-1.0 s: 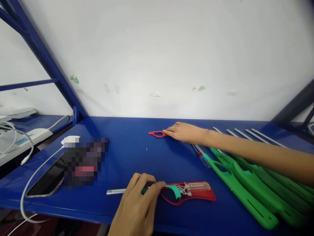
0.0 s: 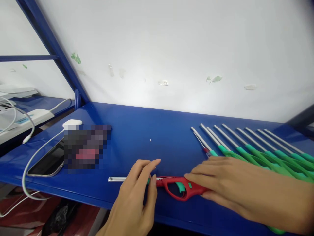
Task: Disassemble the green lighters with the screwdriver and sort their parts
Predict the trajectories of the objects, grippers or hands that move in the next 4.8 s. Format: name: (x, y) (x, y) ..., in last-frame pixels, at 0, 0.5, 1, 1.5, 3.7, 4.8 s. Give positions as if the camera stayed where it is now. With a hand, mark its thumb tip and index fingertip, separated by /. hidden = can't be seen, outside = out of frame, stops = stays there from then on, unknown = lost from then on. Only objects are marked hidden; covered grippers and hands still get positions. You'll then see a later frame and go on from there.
red lighter with metal nozzle: (163, 182) (164, 183) (165, 183) (166, 183) (180, 197) (164, 178)
red lighter casing half: (189, 187) (188, 185) (188, 185) (186, 185) (207, 198) (179, 177)
left hand: (152, 179)/(161, 161) (155, 179)/(165, 174) (155, 181)/(167, 179) (151, 182)/(168, 178) (150, 200)/(170, 184) (157, 184)/(166, 169)
right hand: (199, 195)/(184, 184) (199, 194)/(183, 183) (201, 195)/(184, 186) (199, 187)/(185, 187) (210, 206)/(192, 184) (202, 183)/(187, 180)

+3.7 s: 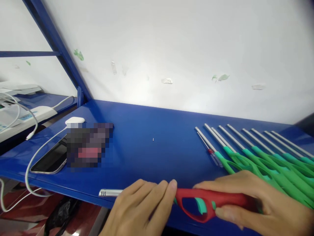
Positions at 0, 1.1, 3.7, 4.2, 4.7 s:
red lighter with metal nozzle: (184, 199) (167, 179) hidden (164, 175) hidden
red lighter casing half: (216, 203) (183, 179) hidden (183, 174) hidden
tiny silver screw: (153, 139) (153, 139) (204, 169) stops
left hand: (153, 201)/(174, 185) (160, 184)/(169, 170) unknown
right hand: (215, 209)/(196, 186) (208, 185)/(191, 181) (201, 162)/(207, 170) (202, 163)/(207, 172) (210, 152)/(211, 154)

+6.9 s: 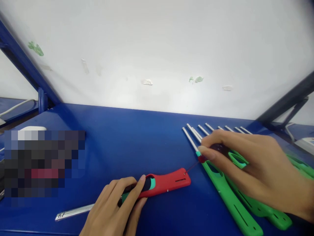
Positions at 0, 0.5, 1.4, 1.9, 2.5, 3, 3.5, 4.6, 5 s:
small screwdriver with red and clear handle: (202, 158) (202, 154) (196, 158) (196, 157) (194, 154) (198, 158) (206, 162) (202, 162) (197, 157)
right hand: (203, 160)/(201, 152) (203, 149)/(203, 151) (188, 169)/(176, 151) (201, 151)/(182, 146) (201, 149)/(181, 143) (201, 155)/(192, 149) (199, 164)/(223, 162) (201, 169)/(198, 155) (201, 153)/(192, 151)

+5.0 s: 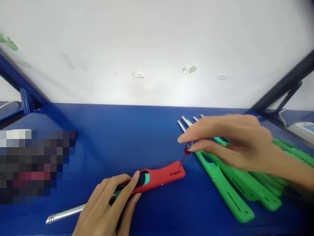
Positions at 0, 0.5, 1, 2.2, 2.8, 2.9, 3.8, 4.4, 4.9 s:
small screwdriver with red and clear handle: (188, 150) (190, 157) (203, 158) (198, 158) (191, 150) (189, 150) (195, 152) (191, 147) (193, 154)
right hand: (192, 146)/(183, 144) (193, 158)/(190, 151) (191, 156)/(219, 157) (191, 154)/(231, 154) (188, 151)/(200, 137) (190, 153)/(189, 145) (181, 143)/(205, 149) (183, 157)/(184, 149) (191, 164)/(203, 147)

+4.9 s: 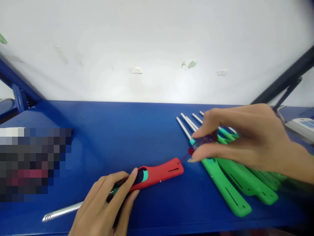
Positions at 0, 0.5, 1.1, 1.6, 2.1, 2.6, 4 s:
small screwdriver with red and clear handle: (192, 150) (189, 149) (194, 153) (192, 148) (189, 149) (190, 154) (191, 129)
right hand: (190, 161)/(202, 143) (193, 161)/(194, 146) (185, 144)/(221, 149) (189, 141)/(191, 141) (198, 146)/(171, 143) (188, 167)/(189, 151) (191, 124)/(201, 126)

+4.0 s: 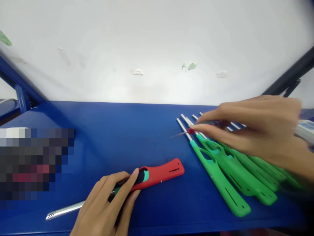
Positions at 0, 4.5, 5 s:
red lighter with metal nozzle: (137, 180) (171, 146) (171, 146)
red lighter casing half: (158, 174) (179, 158) (179, 158)
small screwdriver with red and clear handle: (191, 130) (171, 126) (171, 126)
left hand: (132, 191)/(138, 170) (248, 207)/(245, 164) (234, 173)/(224, 146)

